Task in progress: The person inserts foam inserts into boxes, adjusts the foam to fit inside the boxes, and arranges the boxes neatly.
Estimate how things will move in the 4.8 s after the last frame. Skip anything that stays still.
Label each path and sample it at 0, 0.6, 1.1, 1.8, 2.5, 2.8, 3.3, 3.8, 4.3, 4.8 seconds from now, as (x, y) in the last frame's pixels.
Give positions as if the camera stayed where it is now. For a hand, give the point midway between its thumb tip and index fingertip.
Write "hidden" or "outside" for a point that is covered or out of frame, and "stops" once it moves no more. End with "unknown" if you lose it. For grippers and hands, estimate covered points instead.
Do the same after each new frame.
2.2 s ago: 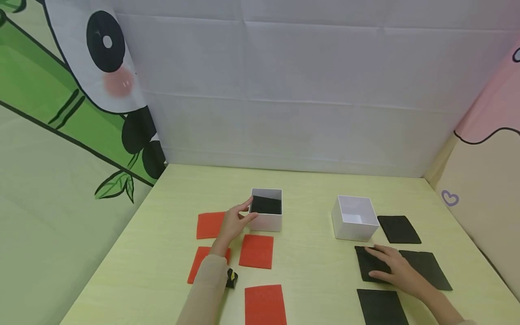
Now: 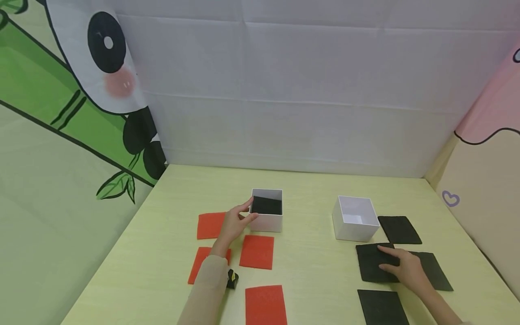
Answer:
black foam square: (376, 263) (371, 260) (361, 259) (336, 249) (324, 235) (315, 229) (305, 221) (290, 211) (277, 202) (267, 203)
right hand: (371, 257) (366, 248) (357, 245) (336, 237) (327, 224) (319, 219) (309, 213) (295, 204) (281, 195) (270, 193)

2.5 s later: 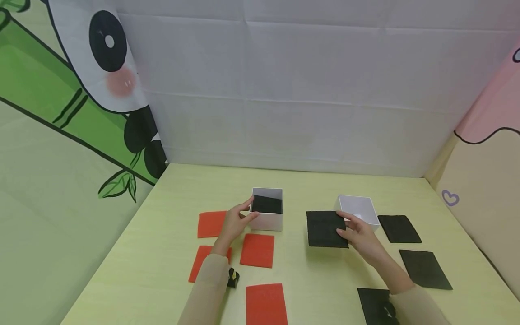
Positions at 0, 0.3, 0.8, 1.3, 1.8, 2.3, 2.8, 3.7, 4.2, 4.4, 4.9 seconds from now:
black foam square: (327, 229) (317, 224) (307, 216) (291, 206) (278, 199) (269, 199) (267, 200) stops
right hand: (328, 221) (320, 216) (310, 209) (296, 201) (282, 192) (272, 191) (268, 194) (264, 202) (265, 211) (265, 214) (261, 216)

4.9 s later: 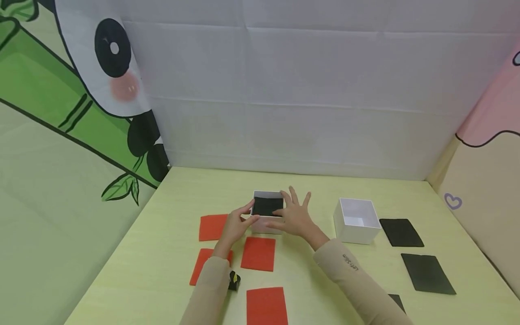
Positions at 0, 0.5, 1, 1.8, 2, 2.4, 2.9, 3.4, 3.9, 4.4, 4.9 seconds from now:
right hand: (262, 218) (251, 218) (251, 220) (256, 214) (259, 215) (270, 220) (283, 234) (296, 247) (309, 257) (324, 267) (340, 276)

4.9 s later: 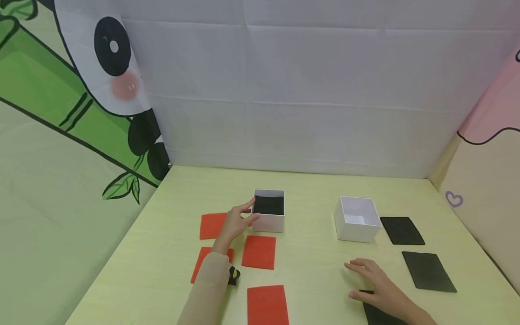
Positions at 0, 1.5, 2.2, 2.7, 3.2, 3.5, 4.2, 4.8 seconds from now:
black foam square: (379, 313) (379, 313) (382, 311) (380, 307) (364, 287) (355, 272) (331, 249) (313, 238)
right hand: (339, 278) (362, 307) (364, 305) (363, 287) (357, 265) (352, 252) (334, 235) (319, 227)

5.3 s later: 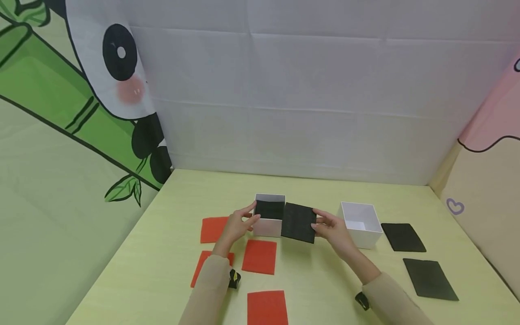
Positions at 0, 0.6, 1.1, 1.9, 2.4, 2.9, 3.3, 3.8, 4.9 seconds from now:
black foam square: (299, 223) (285, 207) (276, 202) (269, 206) (269, 207) (267, 208) stops
right hand: (305, 217) (291, 202) (282, 193) (271, 202) (259, 215) (258, 220) (259, 223) (261, 225) (270, 218)

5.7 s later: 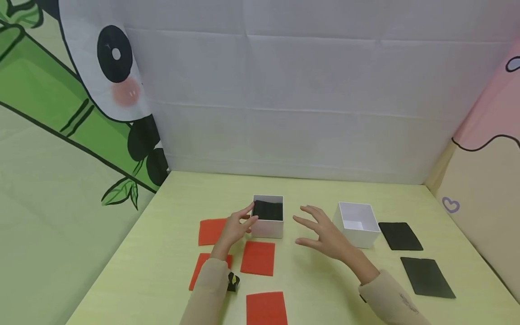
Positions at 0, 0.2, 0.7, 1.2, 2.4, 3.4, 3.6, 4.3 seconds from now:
right hand: (287, 229) (293, 234) (313, 243) (333, 253) (389, 268) (408, 278) (409, 279) (414, 277)

